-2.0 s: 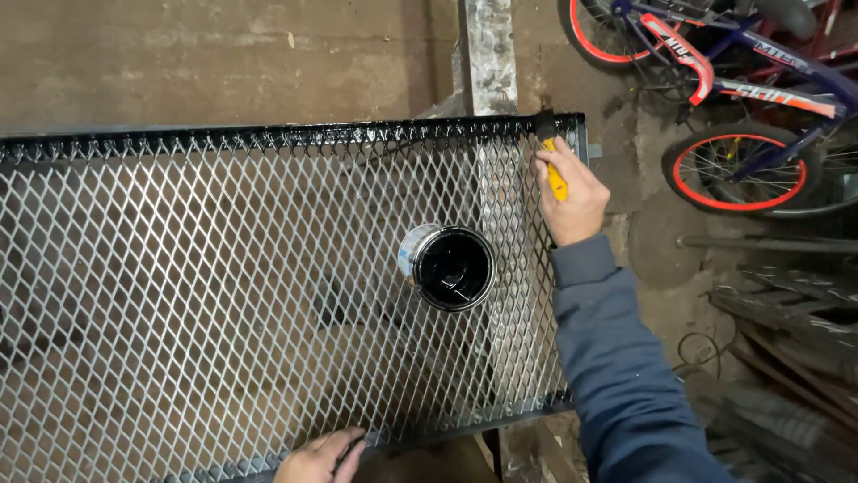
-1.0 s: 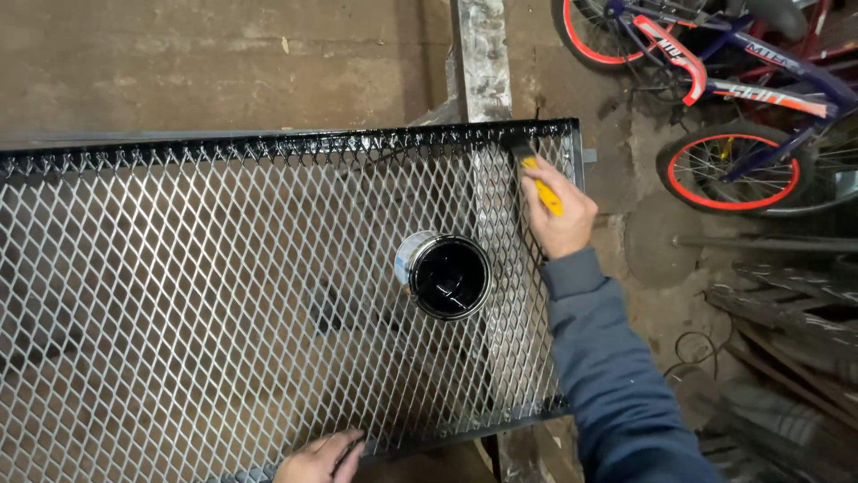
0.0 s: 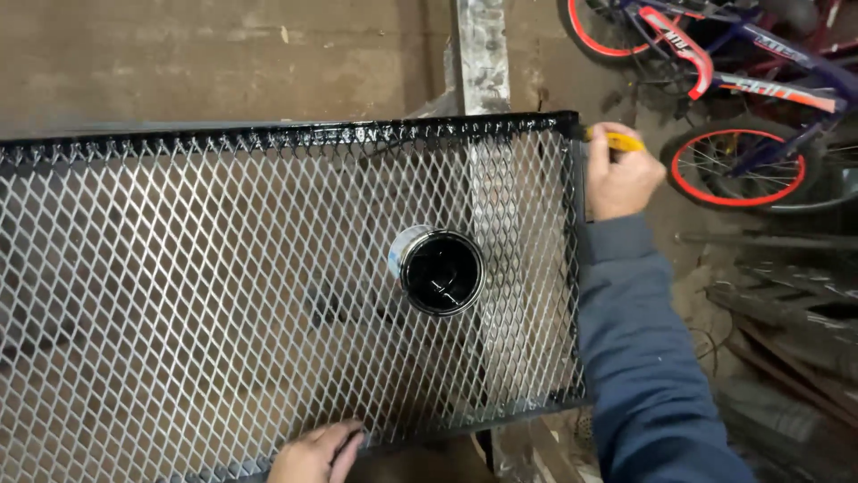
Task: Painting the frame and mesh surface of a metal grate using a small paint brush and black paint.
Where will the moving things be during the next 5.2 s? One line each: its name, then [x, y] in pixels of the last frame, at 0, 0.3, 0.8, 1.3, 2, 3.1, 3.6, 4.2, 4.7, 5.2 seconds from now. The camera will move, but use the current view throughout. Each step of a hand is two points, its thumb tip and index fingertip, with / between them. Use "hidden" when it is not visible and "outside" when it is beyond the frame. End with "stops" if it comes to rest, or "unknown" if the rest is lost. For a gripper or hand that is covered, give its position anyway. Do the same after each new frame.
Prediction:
small paint brush with yellow handle: [601, 137] [584, 132] [576, 128] [574, 131] [553, 143] [534, 147] [550, 154] [557, 141] [570, 136] [586, 124]
right hand: [600, 129]/[603, 130] [585, 122]/[589, 124] [581, 123]/[586, 123] [570, 122]/[575, 122] [549, 133]/[556, 129] [532, 139]/[538, 133] [551, 144]/[556, 141] [573, 138]/[573, 135] [573, 134]/[573, 131] [586, 126]/[588, 117]

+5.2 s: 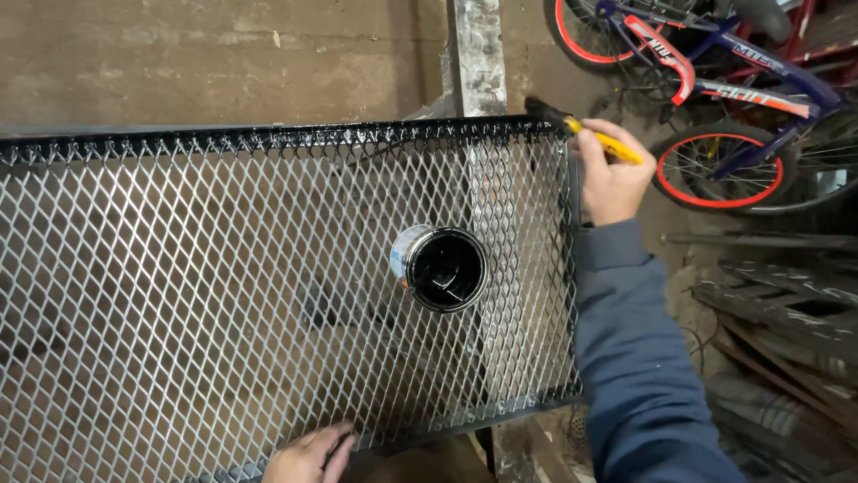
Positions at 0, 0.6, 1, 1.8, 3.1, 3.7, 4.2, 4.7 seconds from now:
small paint brush with yellow handle: [585, 131] [625, 133] [600, 142] [531, 395] [510, 252] [499, 246] [430, 242] [402, 257]
left hand: [350, 445]/[350, 423] [345, 446]/[346, 424] [345, 446]/[344, 424] [525, 470]/[549, 447] [505, 263]/[503, 244] [495, 256]/[493, 239] [400, 235]/[395, 227] [341, 259]/[380, 272]
right hand: [584, 133]/[586, 124] [628, 127]/[628, 122] [602, 138]/[608, 135] [530, 411]/[542, 396] [519, 411]/[523, 402] [513, 407]/[517, 396] [514, 408]/[518, 394] [488, 349]/[540, 301]

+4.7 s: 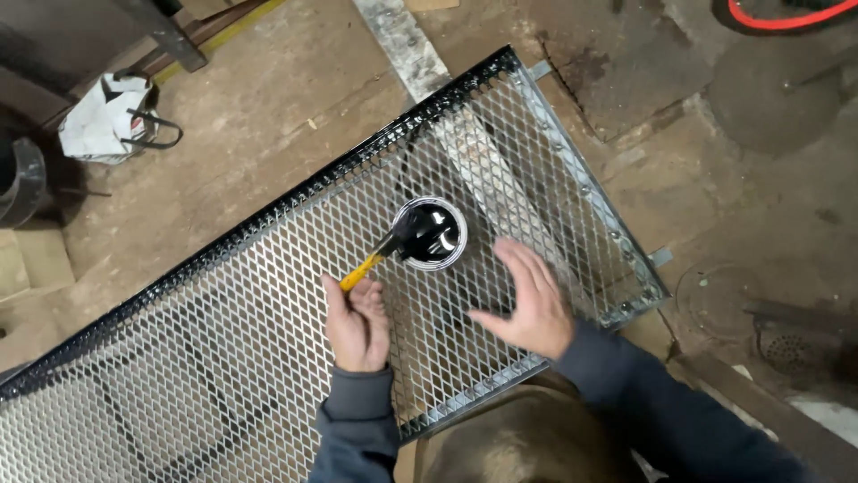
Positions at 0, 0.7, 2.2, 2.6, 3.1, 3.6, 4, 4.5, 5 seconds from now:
small paint brush with yellow handle: [371, 262] [282, 348] [487, 79] [496, 81] [512, 99] [509, 74] [507, 69] [510, 68] [504, 54]
open can of black paint with stir stick: [429, 232] [358, 273] [353, 247] stops
left hand: [319, 284]/[354, 282] [223, 389]/[248, 381] [480, 73]/[482, 74] [492, 79]/[495, 81] [510, 89]/[510, 96] [512, 62]/[507, 68] [508, 62]/[505, 66] [527, 56]/[519, 58] [518, 47]/[508, 51]
right hand: [475, 310]/[498, 245] [351, 308]/[351, 235] [531, 318]/[553, 287] stops

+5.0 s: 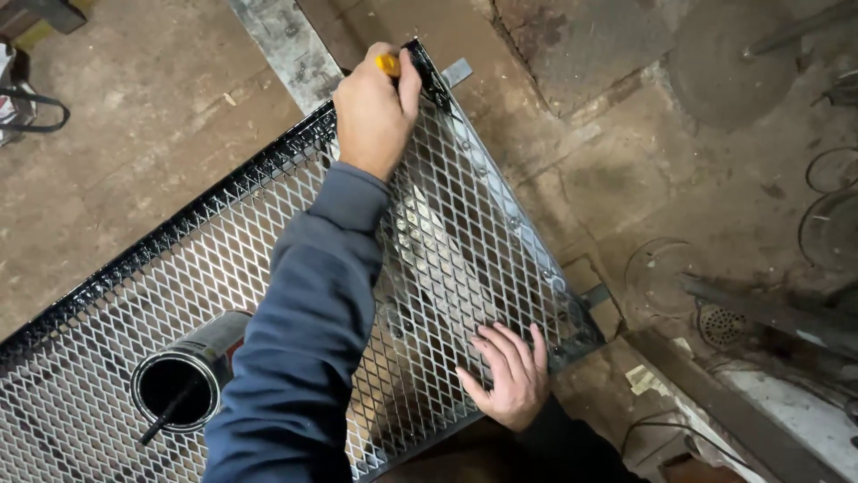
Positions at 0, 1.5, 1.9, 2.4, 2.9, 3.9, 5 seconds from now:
small paint brush with yellow handle: [393, 66] [401, 98] [427, 135] [427, 105] [410, 75] [427, 80] outside
left hand: [409, 56]/[398, 60] [414, 82]/[408, 88] [426, 127]/[427, 118] [424, 114]/[422, 93] [412, 81]/[407, 61] [440, 84]/[433, 73] outside
right hand: [461, 366]/[478, 338] [464, 361]/[481, 336] [464, 361]/[481, 336] [465, 361]/[481, 336] [466, 360]/[483, 335] [466, 357]/[483, 333] [473, 362]/[495, 331]

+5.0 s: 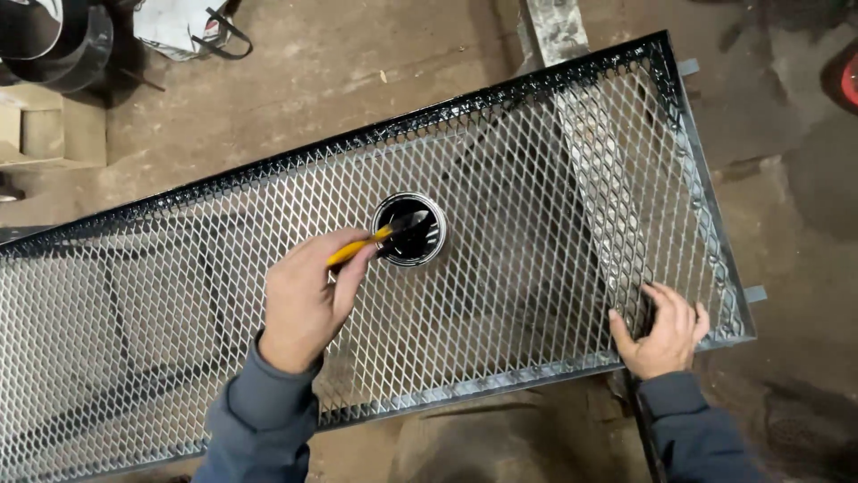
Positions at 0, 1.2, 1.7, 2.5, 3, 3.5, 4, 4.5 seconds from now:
small paint brush with yellow handle: [377, 237] [380, 219] [326, 232] [637, 149] [672, 92] [676, 73] [684, 115] [681, 110]
left hand: [367, 248]/[358, 232] [383, 228]/[377, 212] [284, 238]/[288, 228] [633, 151]/[627, 147] [682, 95]/[674, 92] [688, 70]/[680, 68] [691, 112]/[683, 110] [692, 109]/[686, 106]

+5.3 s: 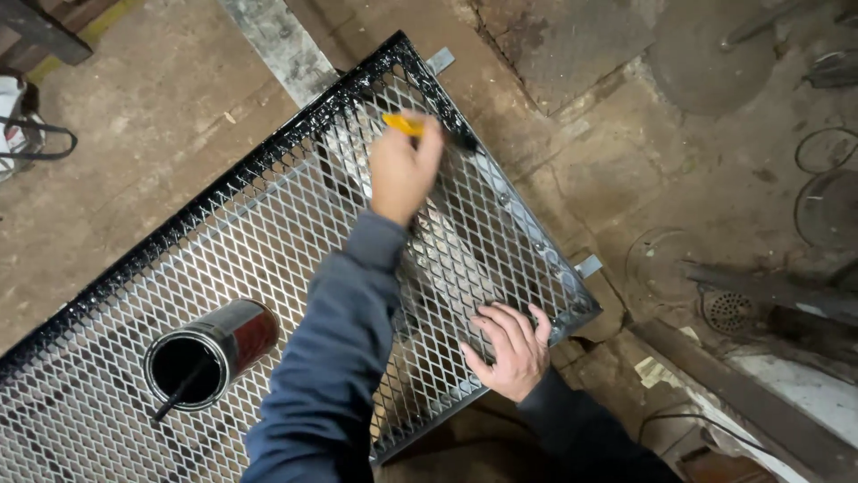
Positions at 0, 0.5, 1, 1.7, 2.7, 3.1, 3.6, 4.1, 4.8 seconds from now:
small paint brush with yellow handle: [426, 133] [441, 160] [426, 125] [411, 114] [472, 191] [476, 160] [473, 170] [484, 187] [414, 330]
left hand: [434, 122]/[431, 123] [446, 150]/[446, 146] [437, 127]/[437, 127] [426, 129]/[419, 108] [473, 191]/[473, 172] [473, 166]/[477, 148] [477, 167]/[477, 154] [475, 200]/[484, 178] [415, 343]/[416, 316]

